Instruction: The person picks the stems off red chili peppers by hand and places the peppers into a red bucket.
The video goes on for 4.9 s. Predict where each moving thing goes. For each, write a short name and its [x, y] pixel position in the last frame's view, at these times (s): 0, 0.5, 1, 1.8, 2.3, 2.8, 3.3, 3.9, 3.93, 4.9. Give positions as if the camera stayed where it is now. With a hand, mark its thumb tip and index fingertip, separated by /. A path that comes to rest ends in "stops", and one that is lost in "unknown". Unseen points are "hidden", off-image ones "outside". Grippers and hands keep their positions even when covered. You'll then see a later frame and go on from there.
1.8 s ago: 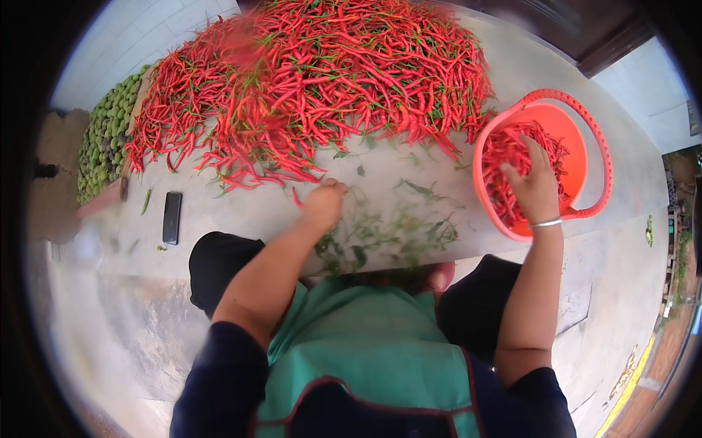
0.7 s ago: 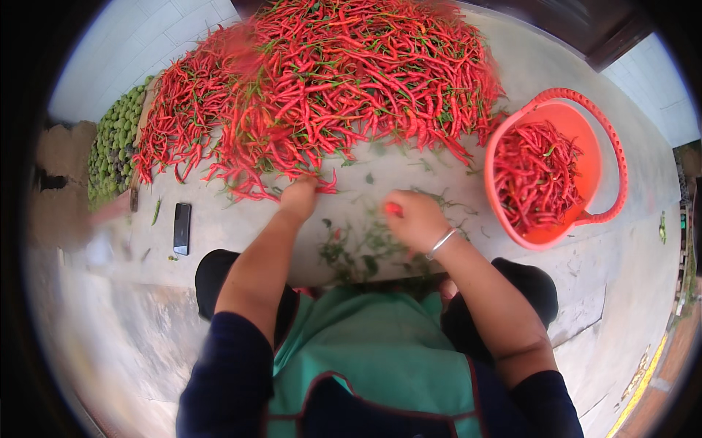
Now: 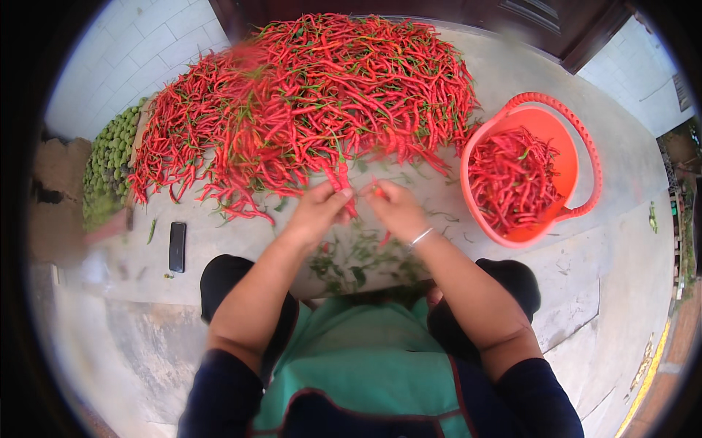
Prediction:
small bunch of red chili peppers: [343, 192] [337, 198] [363, 206] [371, 240] [377, 243] [382, 232] [390, 192] [413, 207] [415, 207] hidden
left hand: [348, 187]/[352, 194] [347, 194]/[353, 195] [370, 217]/[376, 214] [362, 244]/[356, 236] [352, 220]/[352, 234] [358, 232]/[361, 239] [372, 216]/[370, 210] [386, 186]/[385, 205] [388, 190]/[387, 206] [304, 202]/[305, 191]
right hand: [366, 198]/[366, 195] [377, 199]/[372, 184] [356, 205]/[360, 208] [376, 246]/[381, 244] [378, 252]/[388, 254] [380, 241]/[384, 244] [394, 171]/[383, 167] [423, 183]/[412, 182] [425, 182]/[414, 181] [472, 161]/[457, 152]

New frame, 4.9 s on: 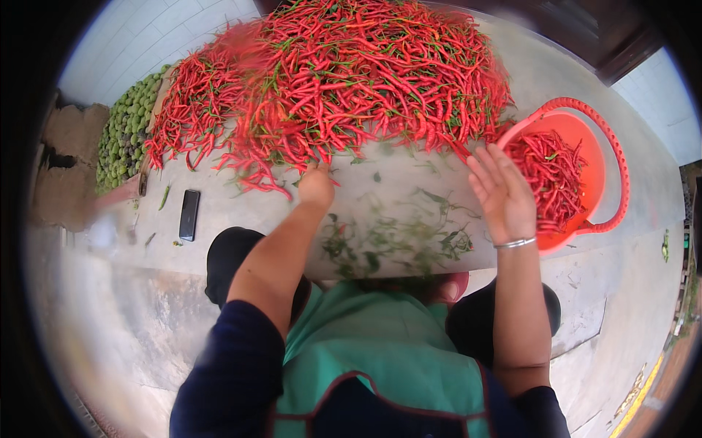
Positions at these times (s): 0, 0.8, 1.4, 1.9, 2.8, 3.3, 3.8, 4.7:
small bunch of red chili peppers: [320, 166] [377, 180] [400, 183] [440, 163] [422, 181] [439, 204] [560, 171] hidden
left hand: [325, 180]/[327, 169] [385, 196]/[382, 194] [382, 173]/[381, 174] [397, 199]/[397, 197] [385, 180]/[384, 176] [394, 203]/[398, 200] [392, 207]/[388, 189] [270, 198]/[259, 186]
right hand: [507, 160]/[491, 148] [376, 182]/[377, 175] [395, 181]/[391, 196] [437, 142]/[428, 151] [402, 180]/[407, 177] [419, 202]/[418, 203] [552, 173]/[571, 150] [434, 194]/[434, 166]

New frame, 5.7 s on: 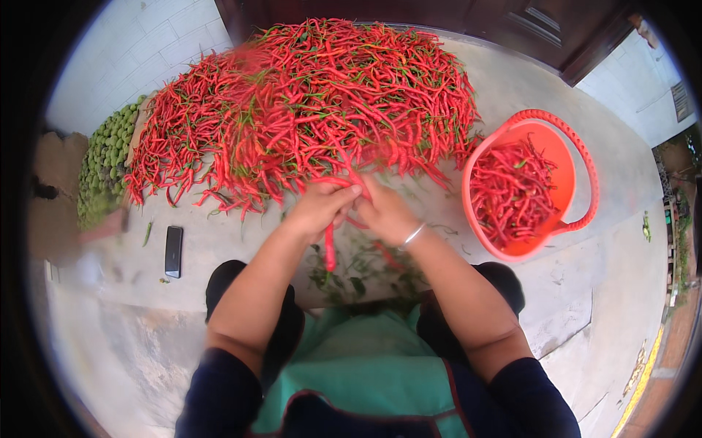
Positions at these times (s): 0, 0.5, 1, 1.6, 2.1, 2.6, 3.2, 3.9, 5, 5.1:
small bunch of red chili peppers: [338, 203] [338, 207] [348, 215] [342, 207] [344, 208] [365, 218] [388, 230] [413, 190] stops
left hand: [359, 186]/[355, 199] [350, 180]/[355, 190] [360, 210]/[368, 214] [352, 191]/[355, 195] [321, 158]/[340, 165] [357, 203]/[360, 192] [373, 233]/[367, 229] [368, 203]/[365, 196] [391, 230]/[386, 227] [390, 232]/[385, 230]
right hand: [357, 203]/[355, 177] [353, 209]/[347, 190] [365, 197]/[357, 196] [442, 162]/[462, 130] [345, 222]/[346, 217] [370, 225]/[378, 223] [381, 234]/[388, 232] [414, 172]/[402, 177] [422, 169]/[405, 172] [421, 167]/[405, 168]

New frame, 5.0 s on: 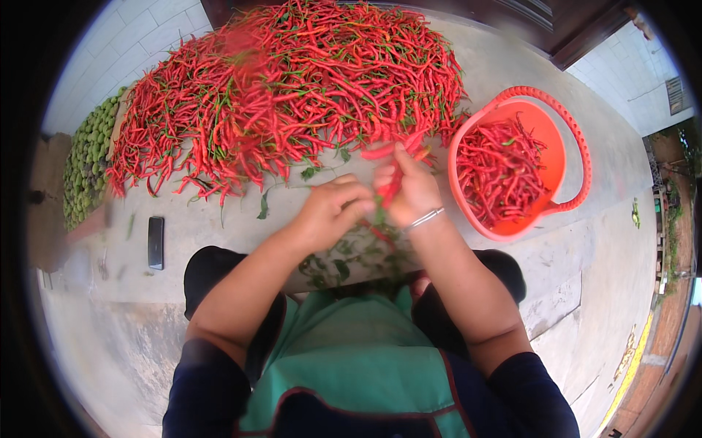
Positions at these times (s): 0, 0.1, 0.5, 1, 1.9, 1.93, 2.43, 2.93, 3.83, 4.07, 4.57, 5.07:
small bunch of red chili peppers: [396, 164] [397, 162] [393, 166] [368, 216] [381, 186] [386, 183] [367, 189] [339, 206] hidden hidden hidden hidden
small bunch of red chili peppers: hidden hidden hidden hidden hidden hidden hidden hidden hidden [289, 141] [339, 160] [350, 178]
left hand: [372, 208]/[367, 204] [371, 210]/[366, 209] [386, 240]/[383, 229] [325, 237]/[331, 217] [337, 207]/[337, 211] [328, 211]/[328, 211] [310, 200]/[311, 194] [340, 218]/[344, 208] [285, 150]/[294, 124] [298, 151]/[295, 133] [346, 176]/[343, 144] [325, 178]/[332, 162]
right hand: [404, 143]/[386, 147] [403, 142]/[385, 142] [393, 146]/[380, 148] [366, 227]/[372, 221] [369, 197]/[371, 196] [370, 196]/[372, 195] [365, 204]/[370, 195] [347, 222]/[356, 211] [379, 185]/[379, 158] [383, 178]/[383, 156] [325, 163]/[326, 159] [346, 190]/[356, 184]

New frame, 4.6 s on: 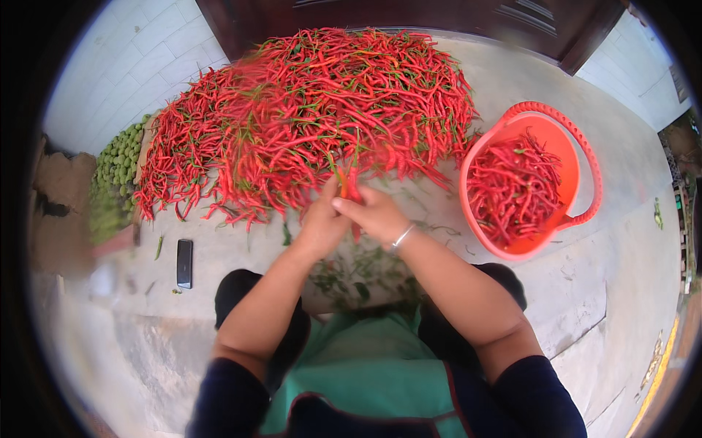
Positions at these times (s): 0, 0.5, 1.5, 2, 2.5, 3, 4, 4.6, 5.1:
small bunch of red chili peppers: [350, 194] [362, 209] [365, 210] [403, 171] [393, 188] [406, 190] [490, 168] hidden hidden
small bunch of red chili peppers: hidden hidden hidden hidden hidden hidden hidden [354, 236] [370, 258]
left hand: [356, 209]/[353, 178] [339, 211]/[343, 196] [349, 206]/[345, 202] [353, 207]/[358, 212] [369, 227]/[364, 217] [346, 280]/[350, 275] [363, 250]/[364, 250] [358, 235]/[357, 234] [366, 257]/[361, 267]
right hand: [337, 198]/[338, 193] [359, 221]/[369, 214] [368, 221]/[377, 218] [396, 171]/[387, 160] [391, 177]/[385, 173] [390, 194]/[387, 189] [487, 182]/[490, 158] [377, 230]/[371, 219] [381, 256]/[376, 249]

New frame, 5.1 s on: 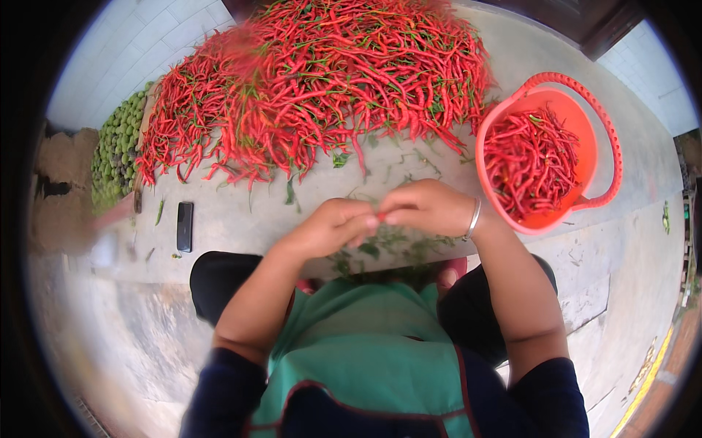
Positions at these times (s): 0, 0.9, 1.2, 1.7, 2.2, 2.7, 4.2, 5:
small bunch of red chili peppers: [380, 217] [366, 152] [364, 179] [382, 201] [388, 198] [484, 127] hidden hidden
pile of green chili stems and leaves: [382, 245] [382, 245] [382, 245] [382, 245] [382, 245] [382, 245] [379, 267] hidden
large heap of red chili peppers: [325, 83] [325, 83] [325, 83] [325, 83] [325, 83] [325, 83] [325, 83] [293, 86]
left hand: [374, 215]/[369, 226] [359, 135]/[358, 156] [357, 174]/[359, 180] [368, 201]/[369, 202] [362, 201]/[362, 192] [408, 131]/[408, 139] [365, 270]/[373, 260] [262, 123]/[250, 127]
right hand: [391, 215]/[387, 208] [380, 164]/[390, 142] [355, 193]/[357, 177] [376, 209]/[378, 202] [393, 209]/[390, 203] [476, 138]/[479, 127] [389, 259]/[384, 248] [352, 102]/[344, 74]

